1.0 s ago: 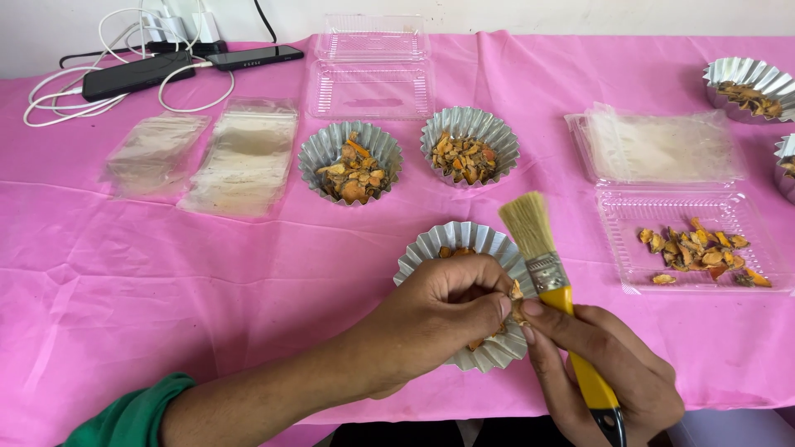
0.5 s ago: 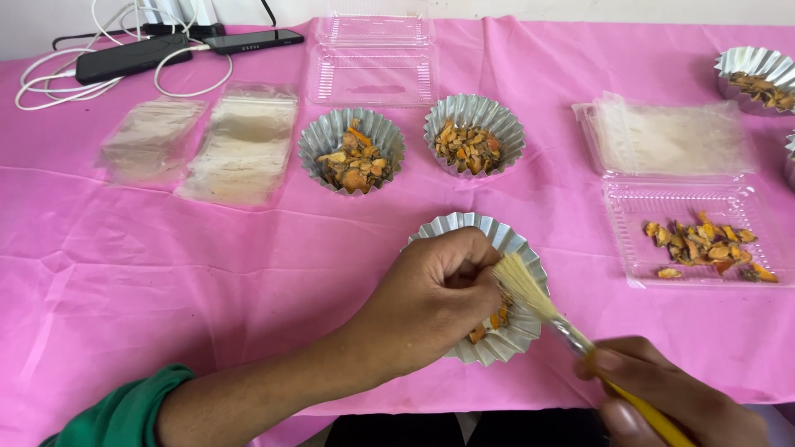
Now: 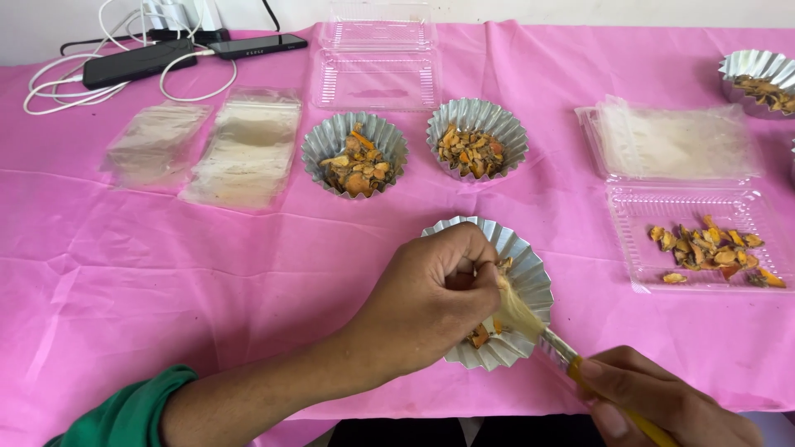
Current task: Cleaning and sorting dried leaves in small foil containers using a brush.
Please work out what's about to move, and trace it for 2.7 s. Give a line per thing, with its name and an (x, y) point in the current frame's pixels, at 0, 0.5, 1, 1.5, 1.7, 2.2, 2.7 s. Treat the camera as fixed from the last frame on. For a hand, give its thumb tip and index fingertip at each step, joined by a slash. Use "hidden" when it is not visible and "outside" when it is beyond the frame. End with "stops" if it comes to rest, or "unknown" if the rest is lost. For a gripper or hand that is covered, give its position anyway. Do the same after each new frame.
yellow-handled paintbrush: (570, 361) (567, 351) (598, 359) (555, 351) (606, 380) (589, 387) (573, 337)
small dried orange-brown leaf piece: (499, 277) (493, 268) (495, 265) (494, 263) (500, 268) (498, 268) (490, 260)
right hand: (604, 401)/(579, 355) (597, 404)/(572, 356) (613, 409)/(584, 372) (584, 396)/(559, 363) (621, 403)/(593, 397) (594, 379)/(583, 413) (588, 372)/(572, 373)

